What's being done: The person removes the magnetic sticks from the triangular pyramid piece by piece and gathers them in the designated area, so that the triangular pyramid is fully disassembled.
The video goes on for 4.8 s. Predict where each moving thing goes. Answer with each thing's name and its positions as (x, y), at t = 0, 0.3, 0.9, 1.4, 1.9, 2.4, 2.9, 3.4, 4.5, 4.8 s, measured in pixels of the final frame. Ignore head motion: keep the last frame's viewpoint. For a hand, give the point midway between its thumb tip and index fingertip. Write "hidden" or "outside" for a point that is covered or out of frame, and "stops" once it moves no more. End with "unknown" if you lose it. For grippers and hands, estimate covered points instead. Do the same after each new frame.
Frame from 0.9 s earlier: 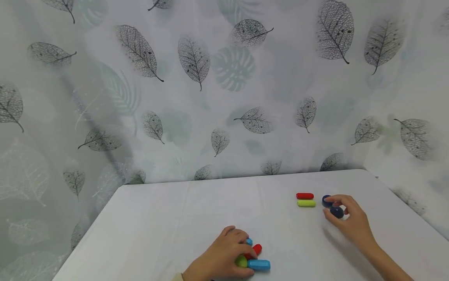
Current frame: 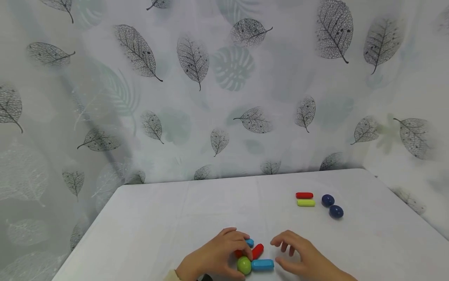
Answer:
light blue magnetic stick: (262, 265) (262, 265) (262, 267) (270, 262) (290, 233) (306, 221) (307, 211) stops
right hand: (276, 251) (264, 266) (257, 269) (265, 264) (285, 234) (302, 221) (305, 214) (306, 212) (265, 255) (257, 257)

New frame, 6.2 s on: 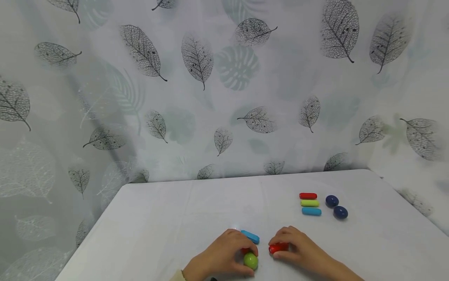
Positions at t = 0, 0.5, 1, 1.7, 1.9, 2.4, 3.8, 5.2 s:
red magnetic stick: (279, 247) (296, 235) (311, 224) (314, 219) stops
green magnetic ball: (250, 261) (251, 261) (251, 261) (250, 261) (250, 260) (250, 260) (271, 261) (289, 255)
red magnetic stick: (246, 251) (246, 250) (246, 250) (245, 250) (244, 249) (244, 248) (254, 260) (252, 260)
left hand: (258, 265) (258, 265) (258, 265) (256, 265) (254, 263) (250, 252) (261, 262) (260, 264)
right hand: (272, 250) (291, 237) (306, 225) (313, 220) (314, 220) (313, 219) (272, 257) (289, 253)

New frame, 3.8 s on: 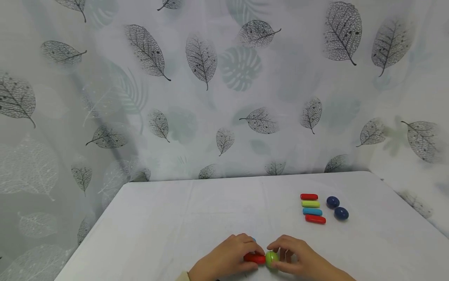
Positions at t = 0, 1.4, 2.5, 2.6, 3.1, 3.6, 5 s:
green magnetic ball: (272, 260) (291, 254) (343, 231) (345, 230) (351, 227) stops
light blue magnetic stick: hidden (254, 240) hidden hidden (249, 245) (250, 245) (267, 251)
red magnetic stick: (255, 259) (254, 259) (254, 260) (253, 260) (253, 260) (254, 260) (265, 266)
white magnetic ball: hidden hidden hidden hidden (238, 254) (236, 254) (249, 252)
left hand: (263, 261) (262, 263) (259, 261) (259, 260) (254, 257) (249, 256) (256, 258)
right hand: (273, 256) (290, 253) (341, 228) (344, 227) (351, 225) (351, 224) (303, 238)

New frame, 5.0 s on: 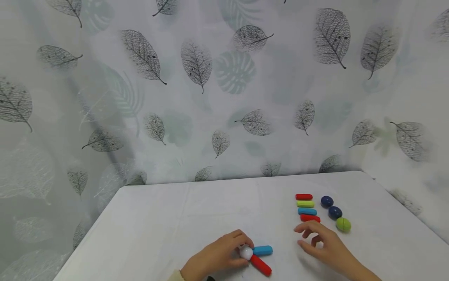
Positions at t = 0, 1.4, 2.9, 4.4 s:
light blue magnetic stick: (262, 251) (276, 254) (312, 226) (310, 226)
red magnetic stick: (261, 265) (269, 273) (269, 273) (272, 265)
white magnetic ball: (246, 252) (254, 262) stops
left hand: (252, 258) (260, 266) stops
right hand: (297, 237) (271, 256) (309, 229) (270, 264)

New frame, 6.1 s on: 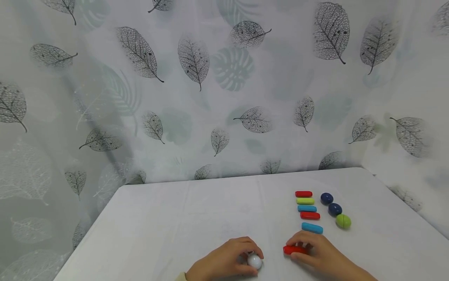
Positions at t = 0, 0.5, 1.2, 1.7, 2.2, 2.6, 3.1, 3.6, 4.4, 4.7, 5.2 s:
red magnetic stick: (295, 251) (312, 238) (314, 229) stops
white magnetic ball: (255, 261) (255, 262) (255, 262) (255, 263) (256, 261) (259, 263) (260, 263) (263, 264) (303, 255) (319, 252) (343, 245)
right hand: (291, 250) (307, 239) (311, 230) (309, 228) (289, 243) (274, 258) (264, 260) (264, 260) (307, 255) (321, 251) (344, 241)

